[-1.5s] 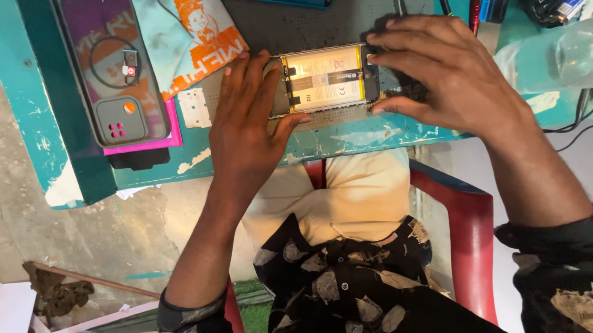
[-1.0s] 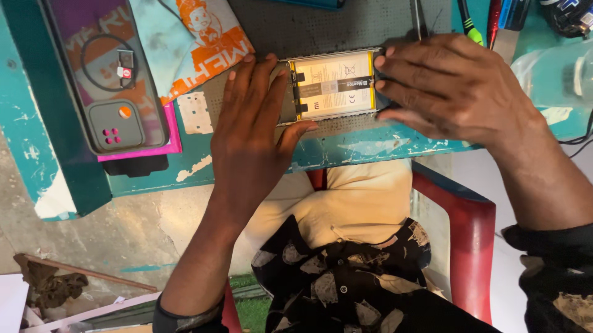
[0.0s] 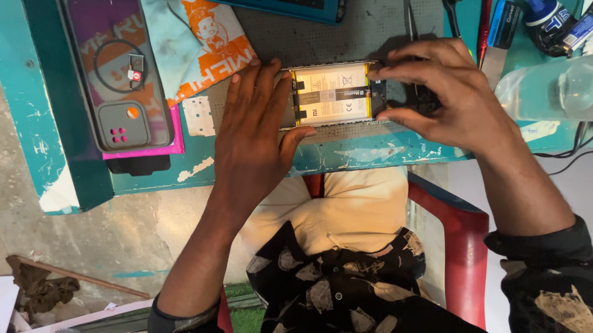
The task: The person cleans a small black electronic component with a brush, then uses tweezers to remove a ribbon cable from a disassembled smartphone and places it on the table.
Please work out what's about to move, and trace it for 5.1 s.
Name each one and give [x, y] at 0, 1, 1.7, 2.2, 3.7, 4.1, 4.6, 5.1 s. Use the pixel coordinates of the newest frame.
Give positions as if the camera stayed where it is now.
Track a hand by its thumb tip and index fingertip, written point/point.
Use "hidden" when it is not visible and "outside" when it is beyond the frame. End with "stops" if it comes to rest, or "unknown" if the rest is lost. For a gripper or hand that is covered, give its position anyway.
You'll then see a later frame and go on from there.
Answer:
right hand: [378, 122]/[378, 70] [382, 122]/[385, 87] [387, 118]/[384, 97] [391, 113]/[394, 104] [397, 115]/[382, 120] [389, 125]/[391, 128] [411, 91]/[388, 96] [383, 125]/[389, 89]

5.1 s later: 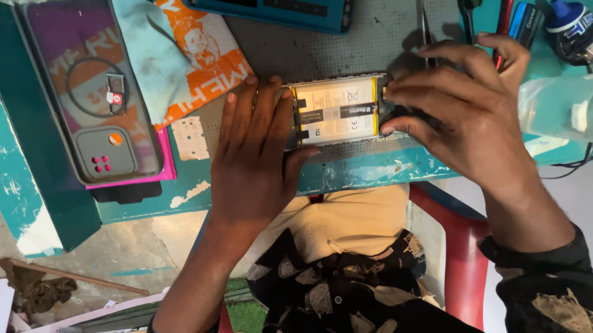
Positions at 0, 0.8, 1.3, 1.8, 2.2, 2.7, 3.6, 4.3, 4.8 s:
clear plastic bottle: [561, 108] [561, 108] [561, 108] [561, 108] [561, 108] outside hidden hidden hidden
left hand: [319, 147]/[287, 95] [316, 148]/[286, 95] [318, 135]/[286, 79] [287, 110]/[283, 93] outside outside outside outside outside
right hand: [387, 133]/[393, 96] [389, 131]/[392, 106] [377, 66]/[372, 42] outside [468, 97]/[508, 95] [542, 57]/outside [580, 111]/outside [546, 84]/[592, 46] outside

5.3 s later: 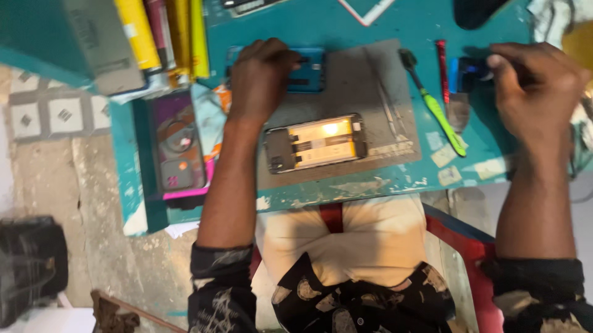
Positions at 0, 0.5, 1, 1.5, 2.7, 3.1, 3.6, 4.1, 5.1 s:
red precision screwdriver: [444, 71] [444, 71] [455, 51] outside [434, 80] [435, 88] [468, 117] [484, 97] [424, 125]
left hand: [289, 64]/[298, 60] [290, 68]/[292, 62] [274, 63]/[285, 56] [279, 65]/[286, 66] [366, 103]/[373, 93] [374, 116]/[370, 111] [375, 123]/[359, 98] [351, 112]/[383, 89] [321, 112]/[350, 78]
right hand: [503, 58]/[499, 52] [463, 81]/[472, 68] [476, 83]/[470, 70] [591, 101]/[583, 94] [419, 92]/[443, 64] [420, 107]/[445, 79] [445, 125]/[499, 107] [462, 113]/[541, 83] [409, 136]/[453, 96]

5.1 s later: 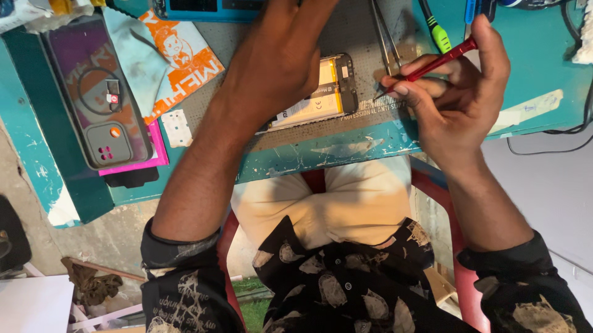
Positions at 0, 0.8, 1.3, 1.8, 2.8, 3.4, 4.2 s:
red precision screwdriver: [435, 63] [422, 85] [412, 92] [413, 90] [484, 67] [472, 83] [446, 92]
left hand: [295, 46]/outside [311, 41]/[350, 3] unknown
right hand: [406, 77]/[478, 19] [397, 94]/[474, 51] [390, 100]/[457, 62] [395, 98]/[464, 62] [447, 84]/[569, 51] [438, 89]/[565, 77] [409, 93]/[503, 89]

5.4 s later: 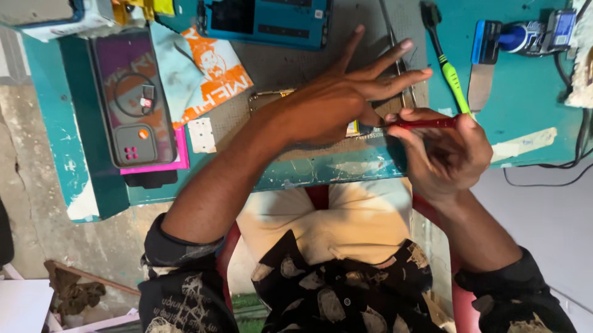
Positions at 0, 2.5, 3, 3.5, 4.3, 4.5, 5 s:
red precision screwdriver: [426, 123] [393, 126] stops
right hand: [394, 132]/[460, 122] [382, 135]/[409, 114] [378, 139]/[409, 116] [380, 135]/[408, 111] [382, 128]/[409, 113] [381, 128]/[406, 111] [373, 136]/[408, 118]

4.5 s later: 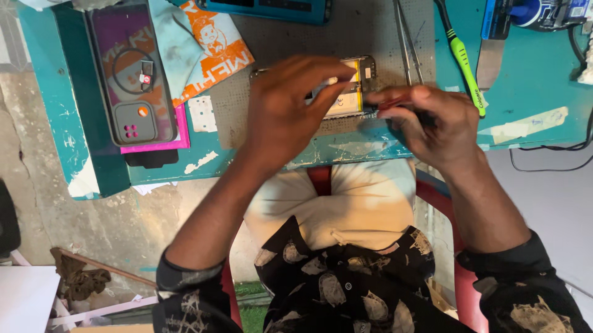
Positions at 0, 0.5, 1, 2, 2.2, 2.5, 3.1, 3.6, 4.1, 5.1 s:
red precision screwdriver: [394, 102] [395, 104] [491, 82] [426, 137] [426, 138] [426, 138] [429, 81] [405, 37] [400, 42] [388, 41]
left hand: [350, 86]/[350, 69] [346, 118]/[341, 101] [348, 124]/[350, 100] [362, 142]/[365, 116] [361, 141]/[365, 115] [361, 141]/[364, 115] [367, 100]/[372, 61] [333, 83]/[360, 27] [336, 80]/[355, 32] [344, 79]/[355, 19]
right hand: [385, 107]/[412, 84] [377, 116]/[414, 94] [432, 94]/[552, 76] [391, 139]/[480, 137] [393, 138]/[472, 139] [394, 139]/[474, 139] [399, 89]/[473, 70] [394, 50]/outside [390, 53]/[429, 7] [382, 54]/[416, 11]

